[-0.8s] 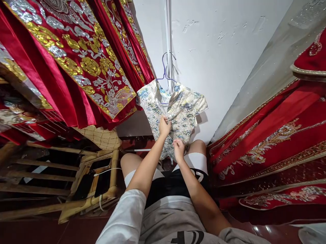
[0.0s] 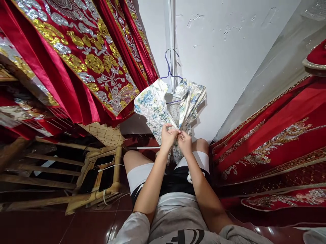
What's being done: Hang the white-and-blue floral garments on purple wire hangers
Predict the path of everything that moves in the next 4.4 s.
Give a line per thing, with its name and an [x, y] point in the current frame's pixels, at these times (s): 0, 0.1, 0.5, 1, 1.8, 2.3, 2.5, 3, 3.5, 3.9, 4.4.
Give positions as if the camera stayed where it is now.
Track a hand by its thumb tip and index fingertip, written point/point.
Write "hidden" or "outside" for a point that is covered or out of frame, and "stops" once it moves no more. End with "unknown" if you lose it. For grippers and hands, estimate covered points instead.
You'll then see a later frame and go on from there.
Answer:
white-and-blue floral garment: [172, 117] [173, 114] [171, 117] [171, 122] [173, 118] [167, 113] [167, 117] [176, 129] [178, 144] [170, 134] [170, 126]
left hand: [179, 129]/[170, 126] [177, 121]/[167, 118] [171, 82]/[162, 76] [176, 95]/[175, 92] [171, 88]/[171, 91] [127, 88]/[130, 93] [133, 104]/[135, 106] [159, 123]/[160, 126] [171, 123]/[178, 114] [152, 130]/[147, 134] [144, 112]/[144, 113]
right hand: [177, 135]/[178, 139] [177, 136]/[179, 139] [173, 136]/[176, 141] [173, 89]/[173, 98] [170, 85]/[172, 92] [175, 116]/[177, 121] [175, 125]/[176, 129] [177, 132]/[178, 138] [169, 129]/[169, 126] [183, 105]/[178, 100] [188, 101]/[188, 104]

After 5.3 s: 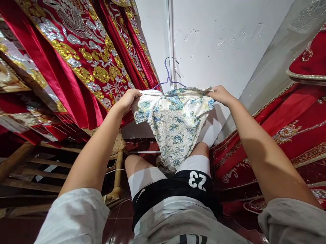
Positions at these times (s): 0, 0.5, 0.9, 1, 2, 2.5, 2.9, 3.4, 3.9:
white-and-blue floral garment: [175, 125] [177, 125] [177, 113] [178, 122] [173, 121] [173, 126] [170, 124] [170, 125] [176, 122]
purple wire hanger: [170, 83] [170, 84] [156, 69] [153, 82] [176, 75] [174, 90] stops
left hand: [141, 95]/[141, 96] [161, 85]/[160, 89] [148, 79]/[150, 76] [150, 86]/[152, 84] [136, 76]/[134, 75] [160, 122]/[158, 122] [159, 128]/[159, 127] [163, 139]/[159, 135] [174, 143]/[174, 146]
right hand: [203, 95]/[206, 96] [197, 86]/[196, 95] unknown

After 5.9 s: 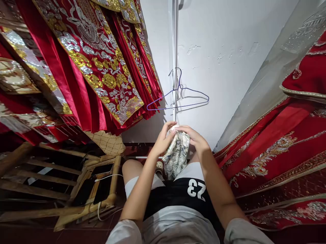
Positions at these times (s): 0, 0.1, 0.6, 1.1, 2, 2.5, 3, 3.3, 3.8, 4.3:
white-and-blue floral garment: [176, 152] [179, 148] [169, 146] [170, 140] [181, 133] [188, 127] [186, 159] [159, 162] [167, 133] [174, 138]
purple wire hanger: [178, 98] [178, 98] [178, 98] [181, 103] [179, 94] [191, 82] [184, 114] [165, 115] [164, 88] [174, 98]
left hand: [176, 131]/[178, 124] [173, 128]/[178, 127] [148, 141]/[138, 142] [149, 105]/[153, 103] [167, 96]/[164, 99] [183, 82]/[183, 85] [171, 113]/[174, 112] [163, 113]/[168, 111] [153, 86]/[153, 89] unknown
right hand: [173, 129]/[173, 131] [177, 131]/[175, 130] [184, 119]/[177, 117] [190, 125]/[183, 121] [202, 95]/[197, 104] unknown

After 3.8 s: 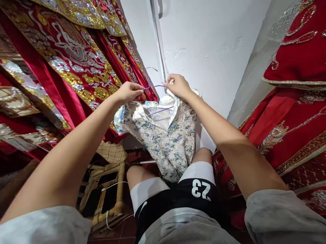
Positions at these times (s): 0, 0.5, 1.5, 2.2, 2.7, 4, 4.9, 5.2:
white-and-blue floral garment: [164, 136] [172, 140] [172, 131] [173, 129] [172, 131] [169, 130] [172, 158] [177, 150]
purple wire hanger: [153, 94] [163, 102] [159, 105] stops
right hand: [163, 83]/[168, 86] [174, 104]/[176, 99] [171, 139]/[172, 149] [173, 141]/[176, 148] [172, 121]/[175, 126] [172, 137]/[173, 144] [167, 133]/[168, 136] [171, 131]/[170, 129]

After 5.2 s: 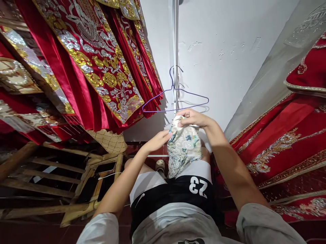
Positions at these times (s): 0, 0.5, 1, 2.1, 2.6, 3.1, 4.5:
white-and-blue floral garment: [182, 146] [174, 143] [175, 138] [177, 131] [178, 128] [177, 125] [174, 188]
purple wire hanger: [175, 99] [175, 99] [181, 100] [172, 90] [170, 83] [162, 83] [171, 135]
left hand: [172, 132]/[175, 137] [158, 138]/[149, 142] [152, 111]/[153, 109] [148, 97]/[147, 97] [157, 88]/[154, 94] [150, 91]/[150, 94] [192, 134]/[195, 130]
right hand: [179, 126]/[177, 125] [186, 112]/[183, 112] [189, 117]/[187, 118] unknown

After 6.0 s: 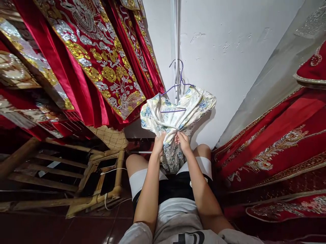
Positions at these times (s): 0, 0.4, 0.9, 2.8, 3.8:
white-and-blue floral garment: [175, 126] [173, 127] [177, 122] [180, 143] [175, 137]
left hand: [167, 131]/[167, 130] [164, 137]/[154, 132] [175, 140]/[177, 140] [160, 127]/[161, 128] [156, 133]/[151, 137]
right hand: [177, 131]/[175, 139] [177, 133]/[177, 139] [176, 121]/[177, 126] [177, 136]/[179, 142] [186, 110]/[187, 112]

